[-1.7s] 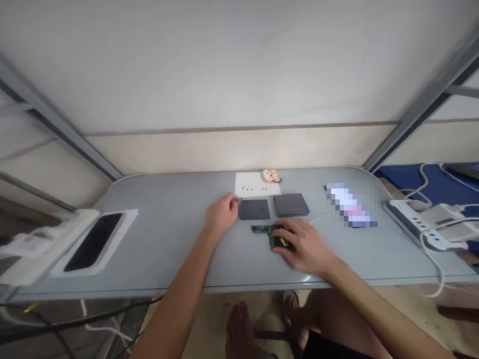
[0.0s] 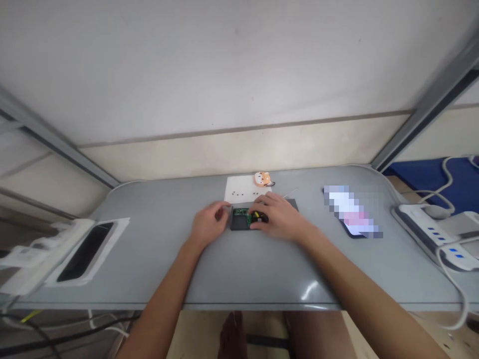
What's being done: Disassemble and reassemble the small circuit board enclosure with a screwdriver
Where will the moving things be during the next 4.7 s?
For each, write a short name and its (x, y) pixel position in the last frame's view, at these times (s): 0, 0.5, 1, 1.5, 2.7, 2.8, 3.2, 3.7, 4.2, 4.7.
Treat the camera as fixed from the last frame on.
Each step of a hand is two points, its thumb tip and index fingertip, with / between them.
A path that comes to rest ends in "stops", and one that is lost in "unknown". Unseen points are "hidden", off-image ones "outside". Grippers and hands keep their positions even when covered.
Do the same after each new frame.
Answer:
black and yellow screwdriver: (259, 215) (294, 192) (282, 186) (280, 187) (277, 193) (277, 193) (276, 193) (273, 193) (275, 193) (273, 197)
green circuit board: (245, 213) (253, 217) stops
tiny black screw: (257, 193) (257, 193) (257, 193) (257, 194) (246, 209) (246, 209) (246, 210) hidden hidden hidden
left hand: (225, 210)/(229, 207) (257, 229)/(257, 206) (256, 229)/(256, 209) (256, 228)/(256, 209) (243, 212)/(244, 213) (242, 211)/(243, 213) (242, 212)/(243, 213) (243, 213)/(245, 216) (253, 222)/(250, 206) (255, 228)/(257, 213)
right hand: (252, 223)/(250, 215) (309, 172)/(293, 183) (290, 177)/(285, 185) (287, 177)/(284, 186) (285, 176)/(277, 191) (284, 176)/(277, 191) (284, 177)/(277, 191) (279, 182)/(276, 185) (283, 180)/(279, 188) (275, 187)/(275, 192)

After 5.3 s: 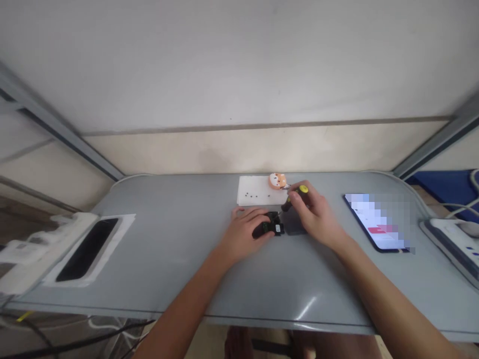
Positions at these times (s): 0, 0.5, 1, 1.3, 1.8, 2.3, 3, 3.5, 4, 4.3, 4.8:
black and yellow screwdriver: (290, 201) (291, 193) (291, 195) (293, 189) (292, 193) (288, 196) (299, 192) (292, 193) (293, 199) (290, 194) (293, 197)
right hand: (290, 194)/(290, 199) (277, 184)/(284, 190) (296, 176)/(294, 185) (306, 169)/(288, 174) (300, 173)/(291, 180) (297, 175)/(292, 185) (310, 169)/(295, 180) (308, 170)/(292, 180) (292, 180)/(293, 191) (302, 172)/(291, 181) (295, 176)/(296, 186)

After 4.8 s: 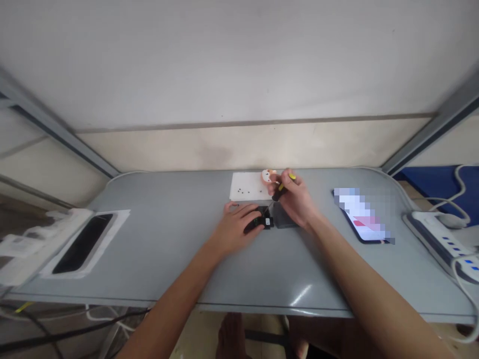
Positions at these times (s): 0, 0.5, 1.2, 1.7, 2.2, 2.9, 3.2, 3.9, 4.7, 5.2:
black and yellow screwdriver: (279, 191) (281, 181) (278, 181) (275, 184) (276, 183) (273, 184) (272, 187) (267, 191) (253, 188) (255, 190)
tiny black screw: (260, 190) (260, 190) (246, 198) (239, 206) (239, 204) (238, 206) (239, 208) hidden hidden hidden
left hand: (261, 224)/(263, 219) (260, 225)/(263, 219) (242, 206)/(242, 201) (242, 206)/(244, 206) (241, 205)/(243, 206) (241, 207)/(244, 208) (233, 207)/(239, 201) (238, 211)/(245, 212) stops
right hand: (281, 172)/(283, 181) (290, 167)/(285, 177) (293, 165)/(283, 177) (290, 165)/(280, 179) (291, 165)/(280, 179) (283, 169)/(275, 179) (281, 172)/(274, 182) (271, 180)/(268, 186) (247, 170)/(257, 178) (252, 173)/(256, 179)

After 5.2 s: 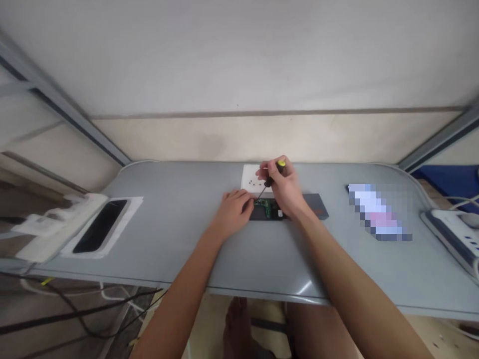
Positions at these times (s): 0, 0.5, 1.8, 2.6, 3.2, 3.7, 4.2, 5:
right hand: (269, 161)/(271, 168) (275, 158)/(275, 168) (277, 160)/(284, 173) (287, 154)/(273, 163) (284, 157)/(282, 169) (286, 156)/(279, 169) (289, 156)/(278, 161) (284, 158)/(276, 164)

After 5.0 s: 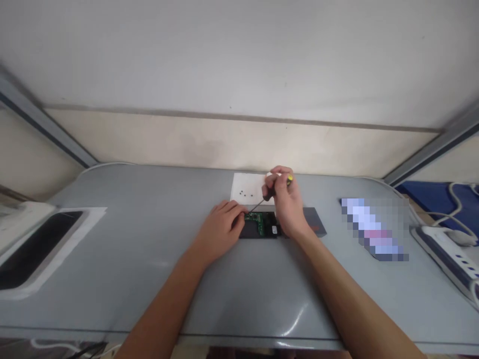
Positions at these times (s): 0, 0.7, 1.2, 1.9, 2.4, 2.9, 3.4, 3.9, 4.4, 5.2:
black and yellow screwdriver: (273, 190) (305, 186) (319, 222) (284, 232) (303, 183) (285, 192) (294, 188) (290, 196) (288, 198) (290, 192)
dark enclosure base with label: (258, 227) (257, 227) (261, 231) (246, 229) (252, 228) (258, 227) (265, 225) stops
dark gray vented enclosure cover: (310, 221) (310, 221) (301, 223) (268, 229) (269, 229) (269, 225) (266, 214) stops
tiny black screw: (251, 194) (251, 194) (251, 194) (251, 194) (251, 194) (251, 196) (254, 190) (251, 212) (251, 215) hidden
left hand: (241, 215)/(250, 216) (250, 231)/(246, 198) (246, 242)/(249, 201) (249, 244)/(254, 206) (258, 245)/(257, 214) (249, 218)/(253, 224) (253, 219)/(251, 209) (251, 225)/(251, 206) (249, 221)/(250, 213) (246, 221)/(250, 222)
right hand: (283, 170)/(273, 176) (294, 185)/(290, 183) (309, 234)/(298, 214) (278, 247)/(267, 220) (330, 160)/(301, 174) (291, 181)/(285, 193) (308, 175)/(295, 187) (300, 178)/(290, 192) (296, 180)/(288, 194) (300, 178)/(289, 190)

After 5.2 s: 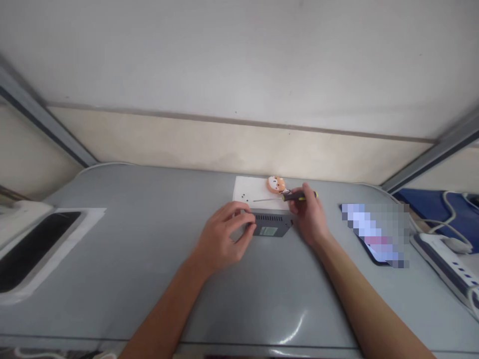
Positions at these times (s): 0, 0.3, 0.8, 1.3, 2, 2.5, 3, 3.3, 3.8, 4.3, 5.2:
black and yellow screwdriver: (293, 196) (282, 199) (298, 196) (312, 203) (311, 204) (309, 202) (277, 199) (279, 197) (303, 192) (302, 193) (301, 197)
dark gray vented enclosure cover: (269, 218) (267, 219) (264, 218) (273, 220) (271, 220) (270, 220) (264, 220) (265, 220) (266, 247) (267, 253) (264, 230)
tiny black screw: (248, 200) (248, 200) (258, 201) (280, 222) (280, 224) hidden hidden hidden hidden hidden hidden
tiny black screw: hidden hidden (244, 195) (244, 195) (244, 195) (244, 195) (243, 196) (247, 194) (266, 188) (265, 192) (262, 205)
left hand: (250, 225)/(255, 226) (246, 223)/(251, 225) (240, 219)/(248, 216) (266, 226)/(273, 225) (266, 226)/(277, 224) (259, 227)/(276, 228) (249, 221)/(260, 216) (250, 227)/(259, 221) (252, 218)/(254, 221) (258, 228)/(259, 221) (245, 211)/(239, 234)
right hand: (304, 183)/(292, 195) (287, 189)/(280, 197) (306, 184)/(299, 193) (317, 190)/(320, 197) (315, 190)/(319, 198) (314, 189)/(315, 196) (280, 196)/(275, 195) (287, 192)/(277, 194) (318, 181)/(308, 190) (317, 183)/(307, 191) (310, 185)/(308, 192)

